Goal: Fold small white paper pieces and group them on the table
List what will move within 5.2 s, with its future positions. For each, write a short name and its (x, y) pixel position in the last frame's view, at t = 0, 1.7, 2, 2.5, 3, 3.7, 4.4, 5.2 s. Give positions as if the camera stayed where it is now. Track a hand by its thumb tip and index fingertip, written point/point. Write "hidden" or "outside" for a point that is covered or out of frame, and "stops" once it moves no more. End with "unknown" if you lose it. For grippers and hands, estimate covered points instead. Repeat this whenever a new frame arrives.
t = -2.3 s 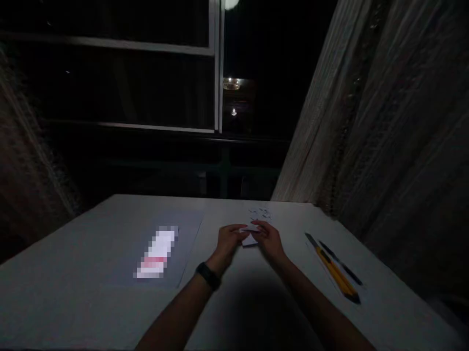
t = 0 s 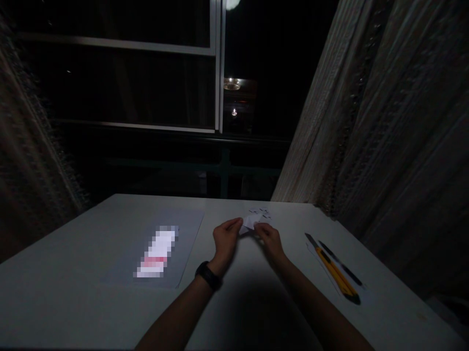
left hand: (243, 223)/(241, 219) (256, 239)/(255, 233) (253, 234)/(252, 227) (250, 228)/(251, 224) (246, 223)/(248, 222) (248, 227)/(249, 225) (256, 236)/(254, 226) (253, 233)/(253, 222)
right hand: (256, 226)/(254, 230) (257, 229)/(260, 221) (261, 225)/(265, 214) (258, 227)/(264, 215) (255, 230)/(255, 223) (252, 234)/(250, 226) (255, 227)/(254, 230) (255, 231)/(254, 225)

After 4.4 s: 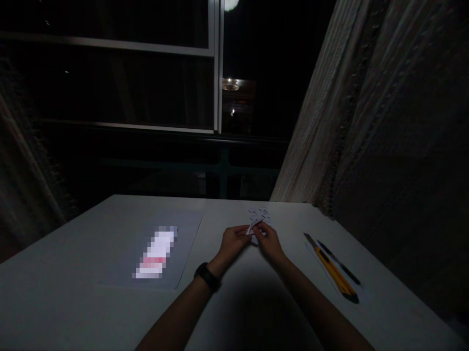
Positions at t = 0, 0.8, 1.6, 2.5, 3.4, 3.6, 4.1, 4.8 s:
left hand: (254, 237)/(253, 227) (252, 234)/(252, 223) (251, 233)/(253, 226) (248, 228)/(248, 221) (249, 231)/(250, 225) (245, 230)/(248, 225) (248, 229)/(249, 227) (253, 235)/(250, 227)
right hand: (254, 228)/(252, 231) (254, 232)/(252, 226) (256, 231)/(255, 226) (253, 231)/(259, 214) (252, 234)/(256, 226) (252, 234)/(254, 228) (252, 231)/(253, 225) (254, 230)/(254, 230)

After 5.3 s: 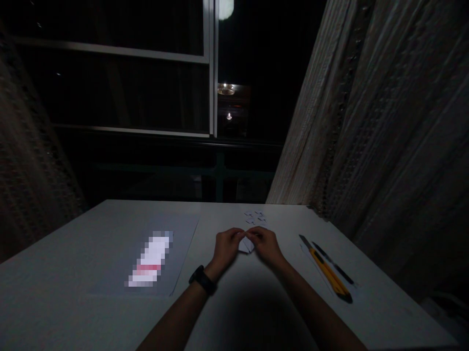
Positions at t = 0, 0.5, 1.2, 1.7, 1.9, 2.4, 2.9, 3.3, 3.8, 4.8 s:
left hand: (244, 233)/(246, 233) (245, 234)/(246, 235) (246, 238)/(246, 233) (243, 233)/(246, 236) (243, 234)/(246, 235) (244, 234)/(246, 237) (244, 238)/(246, 239) (247, 240)/(250, 242) (250, 242)/(251, 246) (246, 235)/(248, 239)
right hand: (248, 234)/(246, 235) (249, 235)/(246, 236) (249, 234)/(250, 236) (248, 234)/(249, 236) (246, 239)/(248, 232) (244, 242)/(246, 233) (244, 247)/(245, 234) (248, 247)/(247, 237) (248, 248)/(246, 238) (250, 233)/(252, 238)

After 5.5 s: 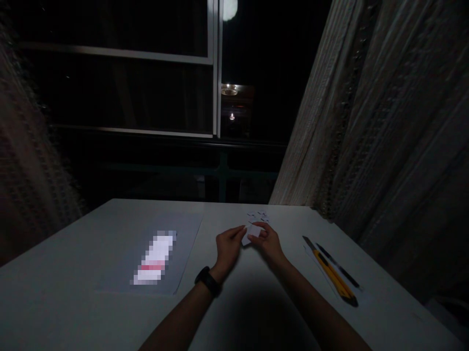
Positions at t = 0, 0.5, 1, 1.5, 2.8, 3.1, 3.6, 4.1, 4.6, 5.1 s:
right hand: (249, 237)/(254, 225) (251, 233)/(252, 233) (253, 231)/(254, 237) (253, 232)/(253, 236) (255, 231)/(254, 237) (256, 229)/(255, 234) (256, 233)/(254, 224) (254, 236)/(252, 223) (255, 232)/(251, 227) (254, 234)/(252, 228)

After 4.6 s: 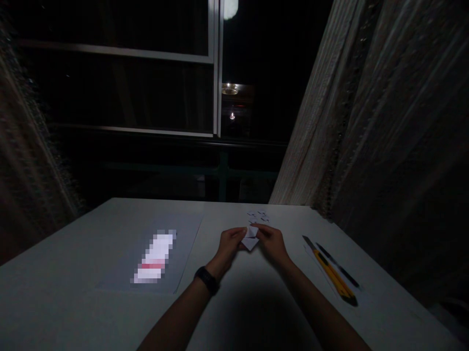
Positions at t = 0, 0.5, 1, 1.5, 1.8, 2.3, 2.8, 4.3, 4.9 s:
small folded white paper: (250, 239) (248, 238) (247, 241) (247, 243) (247, 245) stops
left hand: (247, 230)/(250, 231) (245, 228)/(247, 232) (247, 230)/(248, 232) (249, 231)/(248, 234) (250, 233)/(249, 236) (250, 237)/(249, 237) (249, 231)/(248, 235) (247, 243)/(250, 239) (249, 240)/(249, 238)
right hand: (255, 232)/(251, 226) (255, 233)/(252, 227) (252, 236)/(252, 232) (252, 237)/(253, 236) (252, 237)/(253, 238) (252, 238)/(254, 239) (249, 241)/(254, 243) (253, 240)/(254, 248) (252, 238)/(254, 247)

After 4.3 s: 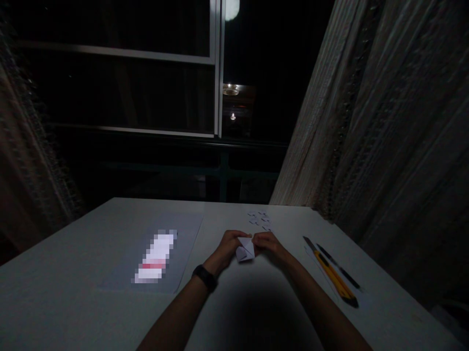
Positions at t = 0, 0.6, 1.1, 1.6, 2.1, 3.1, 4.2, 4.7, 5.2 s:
small folded white paper: (245, 249) (246, 248) (248, 247) (246, 245) (246, 244) (241, 238) (251, 245) stops
left hand: (248, 244)/(251, 240) (250, 241)/(250, 239) (250, 233)/(250, 237) (249, 233)/(249, 232) (249, 232)/(248, 231) (243, 231)/(241, 231) (249, 237)/(249, 234) (248, 236)/(247, 241) (247, 233)/(242, 243)
right hand: (254, 241)/(255, 249) (253, 239)/(255, 249) (250, 240)/(254, 247) (250, 239)/(250, 238) (249, 240)/(252, 239) (245, 243)/(248, 232) (253, 237)/(252, 236) (251, 239)/(251, 237) (251, 236)/(252, 240)

